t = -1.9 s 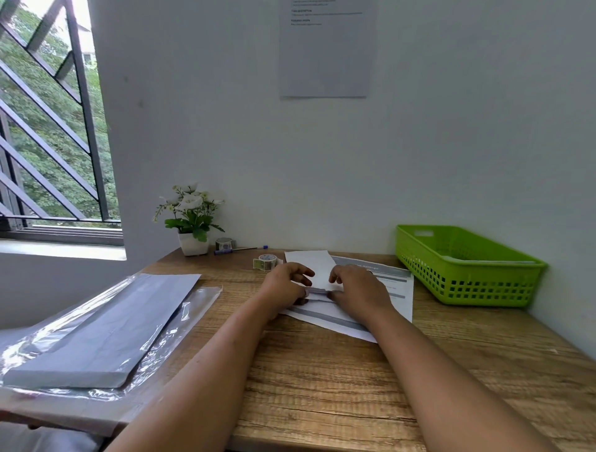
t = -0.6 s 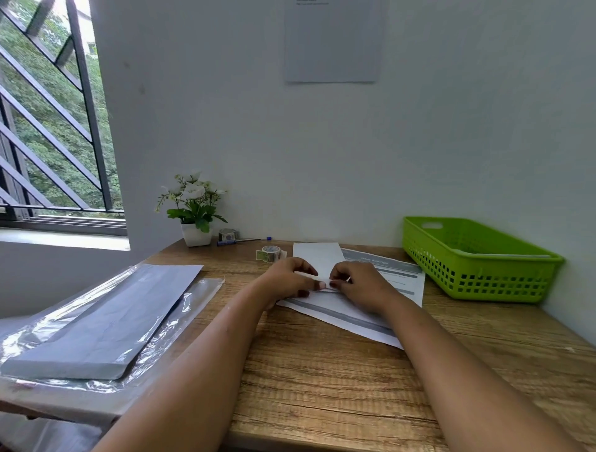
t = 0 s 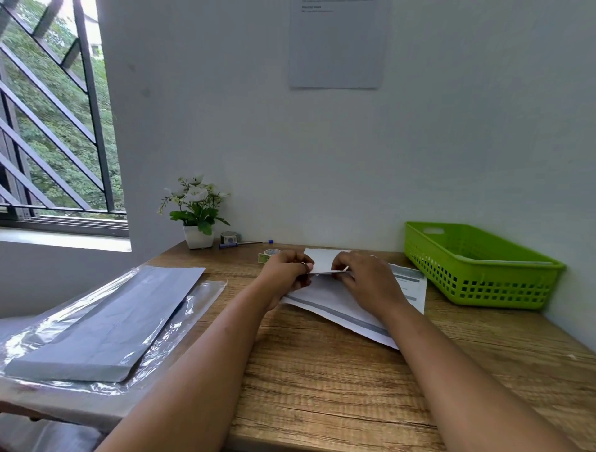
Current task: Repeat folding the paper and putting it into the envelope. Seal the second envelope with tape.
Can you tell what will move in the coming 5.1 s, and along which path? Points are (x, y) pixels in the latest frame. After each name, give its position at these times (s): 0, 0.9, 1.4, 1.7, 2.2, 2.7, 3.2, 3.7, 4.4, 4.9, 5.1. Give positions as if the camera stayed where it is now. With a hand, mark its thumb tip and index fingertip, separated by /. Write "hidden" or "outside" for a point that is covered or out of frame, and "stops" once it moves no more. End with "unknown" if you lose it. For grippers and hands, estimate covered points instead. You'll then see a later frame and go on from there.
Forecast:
white envelope: (322, 262) (324, 257) (334, 254) (329, 258) (321, 236) (335, 241) (330, 284) (320, 293) (300, 285) stops
left hand: (311, 265)/(315, 265) (305, 250)/(305, 249) (327, 258)/(329, 253) (319, 251)/(322, 252) (291, 231)/(297, 232) (268, 231)/(275, 229) (271, 273)/(254, 268) (250, 276)/(250, 267) (251, 262)/(256, 253) (251, 265)/(256, 248) (255, 269)/(258, 250)
right hand: (337, 269)/(332, 266) (347, 254)/(343, 256) (340, 254)/(338, 258) (342, 252)/(337, 254) (362, 252)/(361, 245) (398, 228)/(411, 237) (377, 272)/(382, 267) (362, 284)/(372, 271) (287, 260)/(283, 252) (277, 252)/(274, 251) (281, 258)/(272, 258)

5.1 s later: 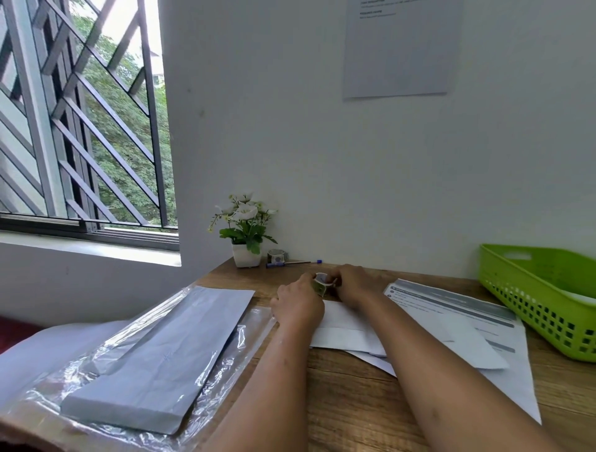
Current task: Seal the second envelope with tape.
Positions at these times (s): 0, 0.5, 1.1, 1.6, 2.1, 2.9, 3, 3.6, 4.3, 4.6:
patterned tape roll: (321, 281) (320, 285) (316, 276) (317, 266) (325, 276) (327, 285) stops
small piece of tape: hidden hidden hidden hidden hidden (406, 279) (435, 297) (447, 295) (450, 304) (470, 324)
left hand: (307, 295)/(310, 273) (318, 287)/(310, 285) (323, 273)/(313, 277) (312, 263)/(319, 268) (312, 278)/(317, 270) (415, 287)/(417, 262) (441, 298)/(442, 276) (438, 304)/(427, 271) (450, 319)/(438, 288) (454, 336)/(447, 315)
right hand: (334, 284)/(325, 282) (325, 290)/(314, 284) (339, 280)/(322, 269) (326, 264)/(322, 264) (325, 276)/(330, 276) (413, 274)/(403, 279) (434, 285)/(423, 291) (448, 281)/(433, 273) (456, 299)/(447, 284) (471, 315)/(462, 306)

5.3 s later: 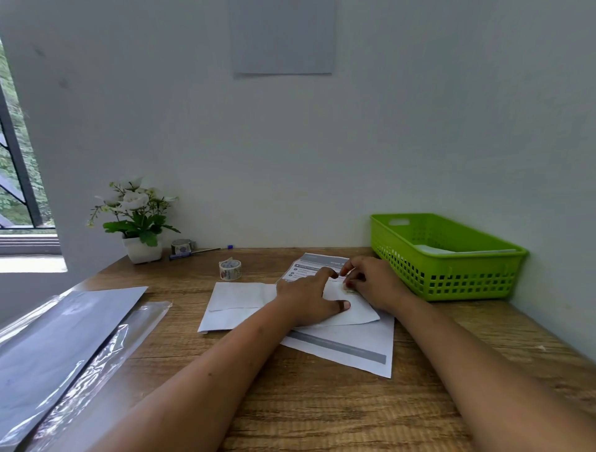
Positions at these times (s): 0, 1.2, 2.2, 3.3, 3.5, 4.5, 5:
left hand: (349, 295)/(335, 272) (337, 286)/(339, 282) (336, 284)/(342, 280) (329, 286)/(337, 280) (329, 286)/(338, 281) (331, 290)/(343, 292) (329, 290)/(339, 291)
right hand: (351, 284)/(341, 276) (366, 283)/(342, 286) (373, 281)/(348, 285) (367, 282)/(338, 293) (367, 284)/(345, 296) (356, 291)/(356, 293) (357, 291)/(359, 292)

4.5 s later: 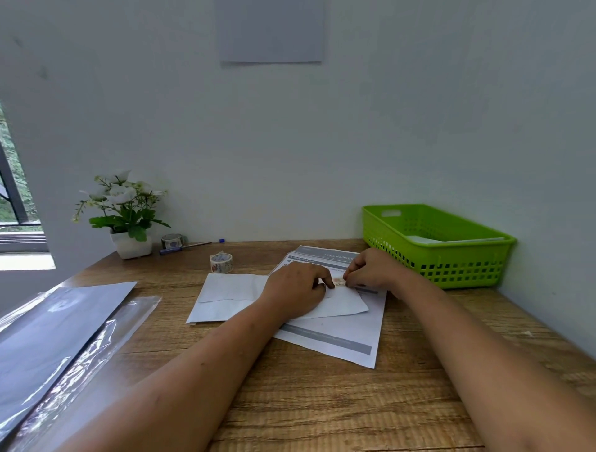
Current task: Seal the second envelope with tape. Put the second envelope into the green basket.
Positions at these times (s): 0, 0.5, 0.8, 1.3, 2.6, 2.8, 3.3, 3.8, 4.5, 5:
white envelope: (255, 291) (255, 291) (287, 298) (281, 306) (451, 210) (469, 240) stops
printed paper sheet: (330, 324) (330, 324) (330, 324) (330, 324) (330, 324) (330, 324) (339, 308) (317, 313) (287, 299) (294, 302)
left hand: (322, 281)/(334, 282) (320, 282)/(330, 282) (272, 288)/(249, 275) (244, 303)/(198, 272) (360, 253)/(348, 224) (398, 261)/(391, 239) (350, 275)/(337, 250) (307, 303)/(287, 274) (241, 266)/(242, 242) (251, 252)/(250, 251)
right hand: (347, 282)/(348, 284) (348, 281)/(350, 283) (351, 283)/(352, 281) (351, 283)/(339, 262) (466, 231)/(470, 231) (487, 243)/(495, 243) (489, 210)/(507, 220) (340, 275)/(342, 277) (341, 268)/(332, 254) (324, 254)/(325, 248)

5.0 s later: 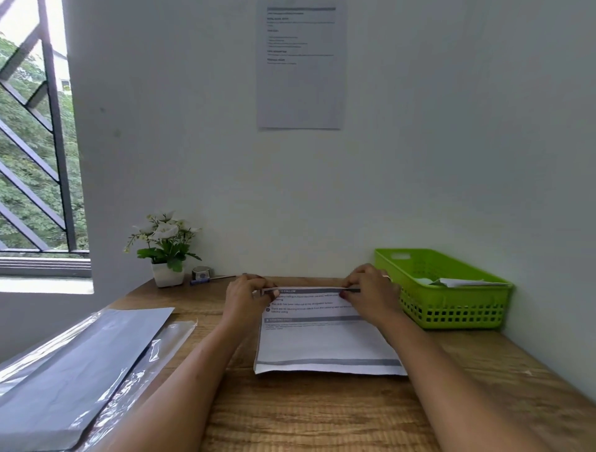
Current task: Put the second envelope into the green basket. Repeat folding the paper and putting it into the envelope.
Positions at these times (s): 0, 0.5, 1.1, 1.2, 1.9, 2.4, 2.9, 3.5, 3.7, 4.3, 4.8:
printed paper sheet: (319, 329) (314, 333) (313, 327) (315, 332) (316, 335) (309, 330) (310, 315) (293, 329) (298, 326) (322, 319) (314, 305)
left hand: (277, 286)/(276, 285) (293, 292)/(296, 290) (270, 283)/(277, 281) (274, 285)/(281, 283) (282, 328)/(281, 327) (280, 329)/(281, 320) (252, 325)/(273, 313) (261, 304)/(273, 299) (291, 321)/(293, 315) (299, 338)/(290, 301) (277, 298)/(284, 288)
right hand: (340, 291)/(341, 286) (320, 295)/(316, 297) (361, 278)/(359, 283) (351, 271)/(349, 272) (344, 331)/(342, 315) (331, 357)/(304, 309) (336, 299)/(337, 280) (295, 328)/(302, 316) (289, 330)/(303, 319) (346, 329)/(359, 316) (359, 308)/(356, 299)

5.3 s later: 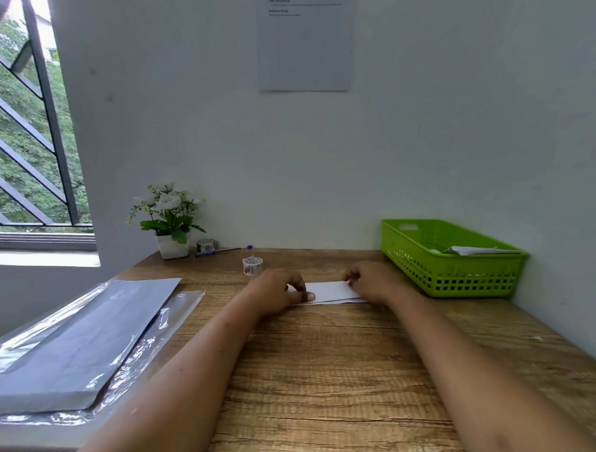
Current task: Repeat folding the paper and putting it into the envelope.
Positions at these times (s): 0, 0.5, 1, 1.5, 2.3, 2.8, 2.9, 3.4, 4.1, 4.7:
printed paper sheet: (328, 292) (308, 294) (319, 294) (329, 268) (388, 280) stops
white envelope: (94, 339) (94, 339) (94, 339) (94, 339) (94, 339) (119, 338) (127, 337) (265, 245) (334, 240) (312, 266)
left hand: (309, 296)/(306, 291) (302, 291)/(301, 280) (299, 292)/(281, 285) (299, 285)/(316, 273) (218, 266)/(225, 260) (140, 308)/(98, 296) (142, 307)/(101, 293) (247, 266)/(253, 243) (298, 271)/(292, 234) (298, 283)/(313, 282)
right hand: (348, 283)/(339, 281) (308, 289)/(317, 284) (349, 280)/(363, 279) (306, 287)/(318, 294) (270, 281)/(264, 275) (143, 327)/(147, 320) (139, 328)/(143, 316) (288, 246)/(310, 219) (367, 237)/(359, 229) (315, 294)/(306, 290)

